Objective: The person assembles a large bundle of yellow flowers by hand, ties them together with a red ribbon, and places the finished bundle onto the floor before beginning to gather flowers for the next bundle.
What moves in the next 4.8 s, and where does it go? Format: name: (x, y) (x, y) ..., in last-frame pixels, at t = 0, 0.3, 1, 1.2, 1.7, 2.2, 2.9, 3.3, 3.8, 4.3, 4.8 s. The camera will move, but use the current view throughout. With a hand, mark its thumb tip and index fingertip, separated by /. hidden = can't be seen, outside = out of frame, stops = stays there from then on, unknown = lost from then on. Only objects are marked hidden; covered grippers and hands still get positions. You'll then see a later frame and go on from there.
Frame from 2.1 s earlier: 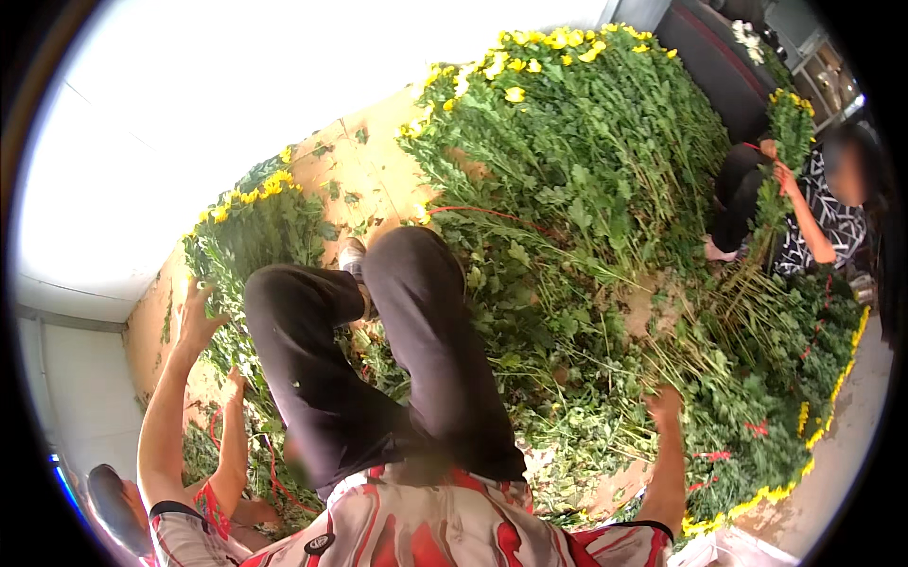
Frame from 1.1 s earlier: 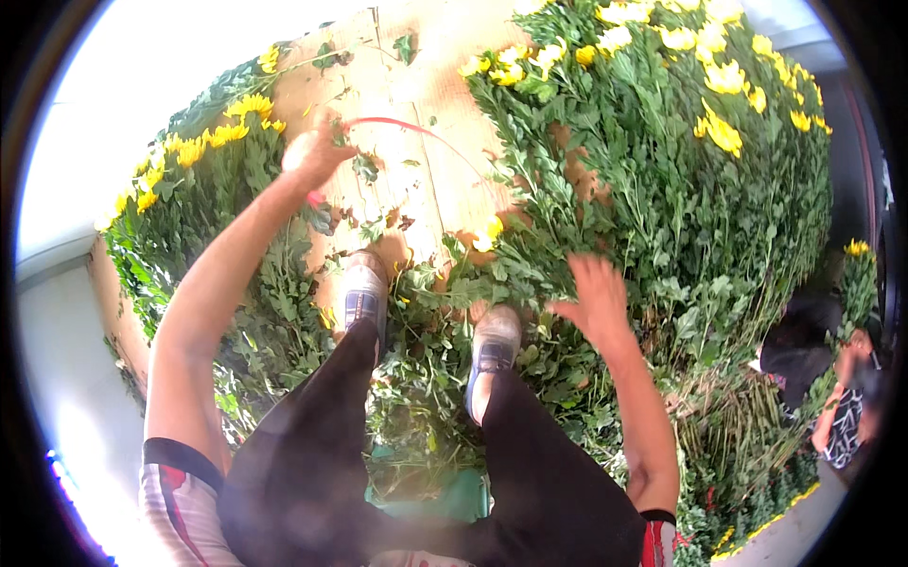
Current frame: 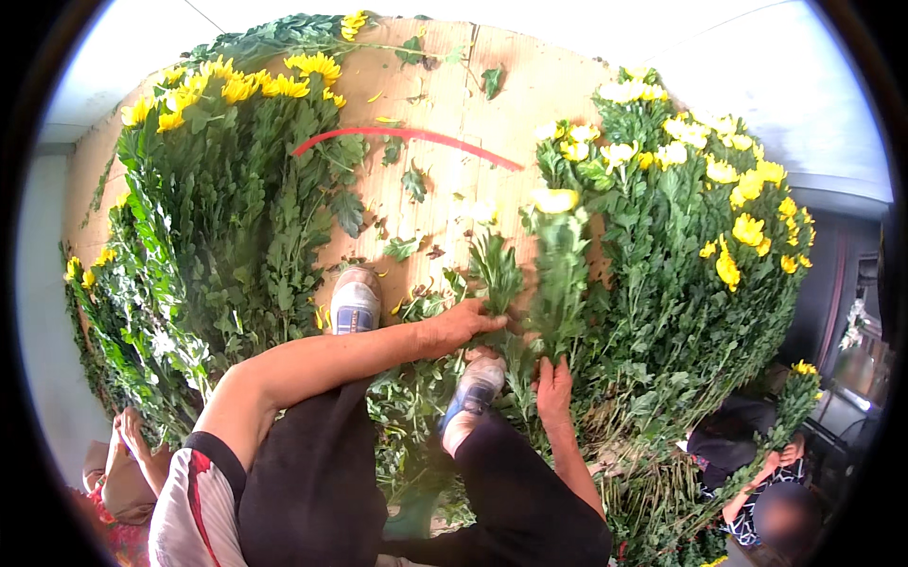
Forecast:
bundle of yellow flowers: (492, 291) (491, 293) (473, 254) (478, 257) (480, 277) (483, 269) (452, 301) (455, 297) (453, 285) (436, 281) (438, 292)
left hand: (502, 319)/(512, 318) (515, 338)/(518, 324) (456, 232)/(424, 186) (497, 235)/(465, 213) (480, 267)/(483, 257) (483, 356)/(519, 314) (499, 378)/(516, 330) (480, 277)/(489, 290) (477, 268)/(488, 283) (457, 271)/(476, 277) (461, 282)/(473, 272)
right hand: (541, 359)/(537, 362) (535, 370)/(531, 365) (548, 314)/(553, 303) (523, 352)/(523, 336) (546, 346)/(545, 337) (584, 343)/(584, 332) (615, 399)/(614, 386) (608, 304)/(660, 290) (614, 370)/(643, 333) (529, 339)/(553, 300) (542, 330)/(552, 308)

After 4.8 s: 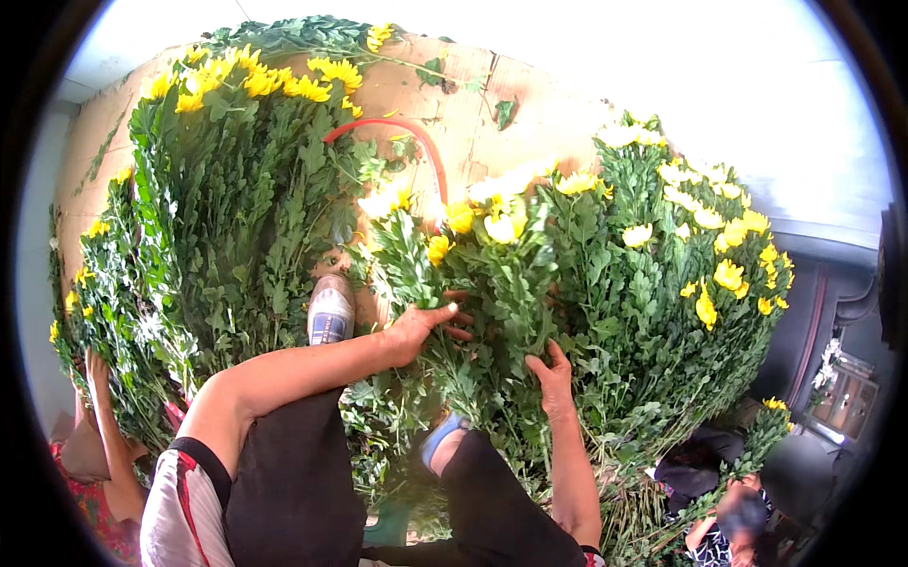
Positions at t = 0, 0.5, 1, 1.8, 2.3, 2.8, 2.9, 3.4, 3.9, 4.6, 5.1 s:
bundle of yellow flowers: (433, 312) (471, 309) (428, 329) (392, 308) (371, 285) (372, 302) (373, 300) (355, 303) (366, 300) (420, 284) (428, 275)
left hand: (457, 305)/(467, 296) (505, 345)/(501, 338) (437, 371)/(459, 369) (384, 287)/(408, 292) (388, 284)/(403, 301) (382, 297)/(396, 310) (377, 289)/(396, 298) (360, 294)/(378, 309) (375, 296)/(390, 302) (428, 294)/(440, 293) (452, 289)/(453, 296)
right hand: (527, 356)/(537, 336) (519, 349)/(514, 337) (563, 351)/(565, 343) (597, 411)/(591, 413) (507, 338)/(506, 333) (510, 354)/(516, 344) (519, 339)/(533, 328) (541, 316)/(562, 305) (507, 330)/(503, 328) (479, 347)/(469, 351) (453, 346)/(451, 341)

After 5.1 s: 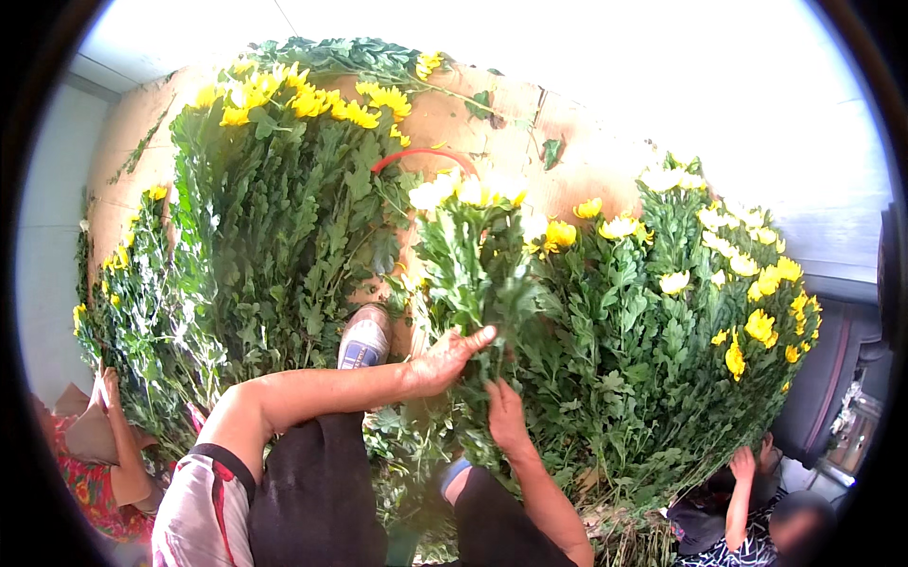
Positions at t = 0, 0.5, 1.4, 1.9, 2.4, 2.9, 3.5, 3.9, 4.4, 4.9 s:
bundle of yellow flowers: (468, 312) (486, 318) (430, 346) (419, 343) (427, 340) (424, 342) (485, 335) (517, 341) (499, 341) (412, 339)
leafy stem with white flower: hidden hidden (557, 315) (587, 301) (791, 377) (572, 34) (420, 78) stops
left hand: (492, 329)/(491, 334) (476, 306)/(488, 308) (417, 320)/(434, 313) (407, 316)/(427, 321) (418, 318)/(433, 317) (418, 322)/(436, 324) (498, 317)/(503, 323) (529, 327)/(534, 332) (511, 335)/(516, 329) (386, 325)/(402, 315)
right hand: (487, 384)/(484, 378) (493, 395)/(494, 392) (569, 357)/(580, 348) (590, 343)/(600, 336) (779, 393)/(776, 378) (613, 127)/(600, 122) (657, 331)/(650, 332) (540, 391)/(544, 380) (515, 399)/(523, 384) (566, 344)/(574, 332)

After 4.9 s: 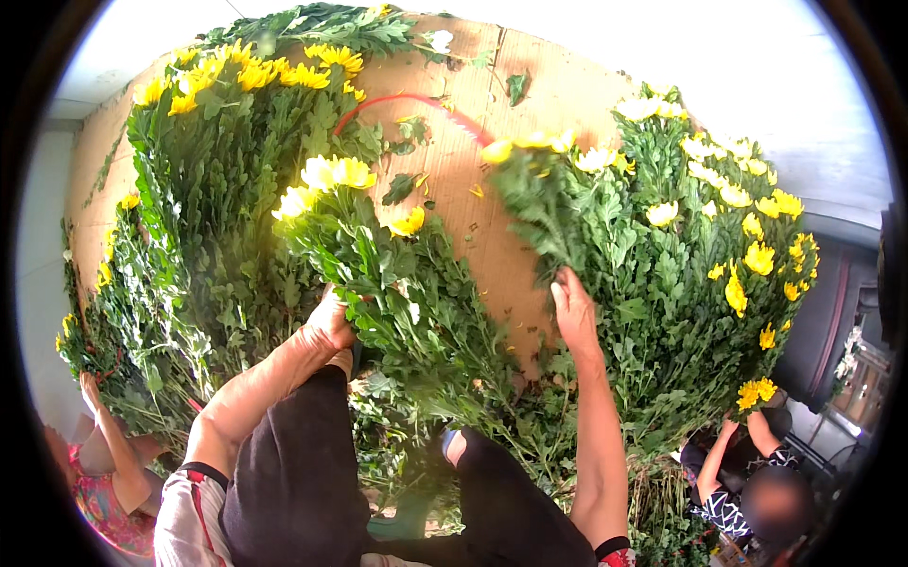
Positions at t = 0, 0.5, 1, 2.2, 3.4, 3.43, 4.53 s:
bundle of yellow flowers: (390, 298) (354, 318) (371, 296) (439, 269) (434, 280) (430, 279) (396, 300)
left hand: (362, 286)/(378, 274) (341, 297)/(360, 296) (348, 292)/(360, 281) (429, 259)/(431, 251) (429, 275)/(433, 268) (422, 272)/(426, 272) (380, 292)/(382, 264)
right hand: (553, 285)/(561, 273) (503, 329)/(509, 313) (459, 340)/(489, 296) (557, 278)/(566, 264) (487, 347)/(493, 320) (503, 335)/(512, 309) (614, 320)/(615, 309)

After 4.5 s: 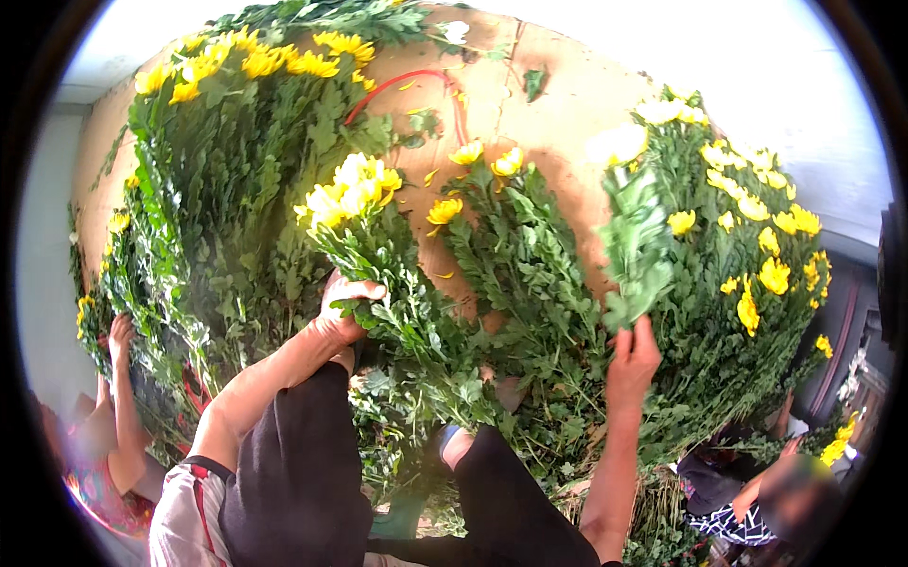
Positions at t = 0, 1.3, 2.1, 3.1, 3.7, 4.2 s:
bundle of yellow flowers: (397, 298) (397, 295) (406, 290) (487, 253) (460, 263) (473, 275)
left hand: (381, 290)/(385, 260) (378, 288)/(387, 263) (387, 280)/(394, 261) (478, 266)/(496, 256) (489, 284)/(501, 285) (475, 310)/(487, 309)
right hand: (624, 330)/(625, 318) (515, 354)/(519, 331) (569, 288)/(584, 264) (517, 332)/(527, 297) (460, 356)/(501, 318) (466, 323)/(535, 239)

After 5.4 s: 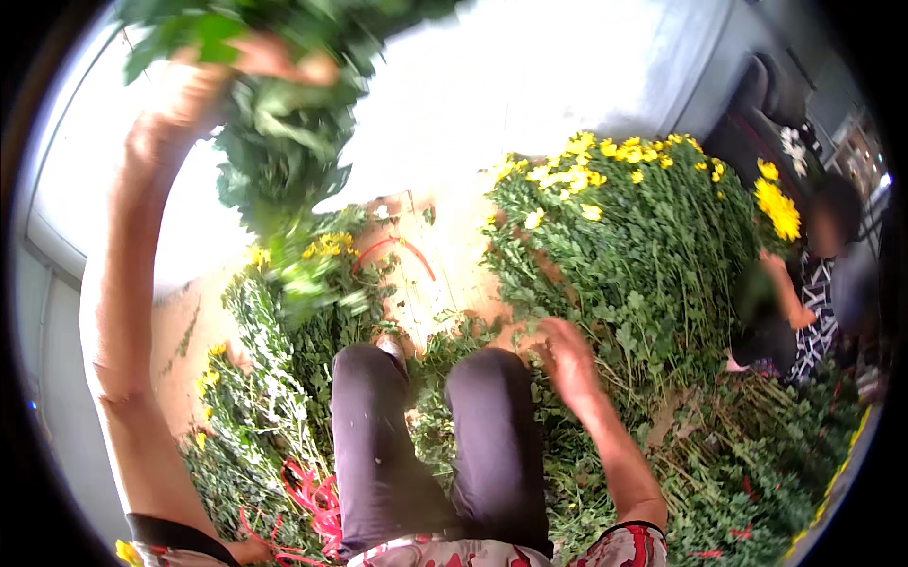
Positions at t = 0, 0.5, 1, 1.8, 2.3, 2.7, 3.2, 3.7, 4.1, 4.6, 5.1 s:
red ribbon: (397, 241) (397, 241) (397, 241) (397, 241) (397, 241) (397, 241) (392, 239) (326, 346) (387, 489) (375, 392) (395, 401)
bundle of yellow flowers: (284, 99) (392, 421) (369, 401) (382, 411) (153, 351) (202, 352) (235, 375) (249, 302) (361, 438) (366, 467) (373, 466)
left hand: (220, 70)/(289, 70) (380, 424)/(390, 343) (338, 442)/(338, 383) (329, 420)/(327, 382) (137, 305)/(133, 275) (210, 403)/(189, 380) (254, 416)/(247, 410) (264, 393)/(277, 358) (384, 468)/(360, 432) (408, 447)/(400, 442) (382, 437)/(388, 435)
right hand: (522, 355)/(530, 330) (387, 465)/(365, 425) (375, 515)/(366, 442) (388, 463)/(378, 411) (577, 359)/(562, 345) (455, 294)/(457, 291) (434, 267)/(439, 263) (325, 340)/(331, 337) outside (377, 374)/(376, 383) (387, 411)/(380, 401)

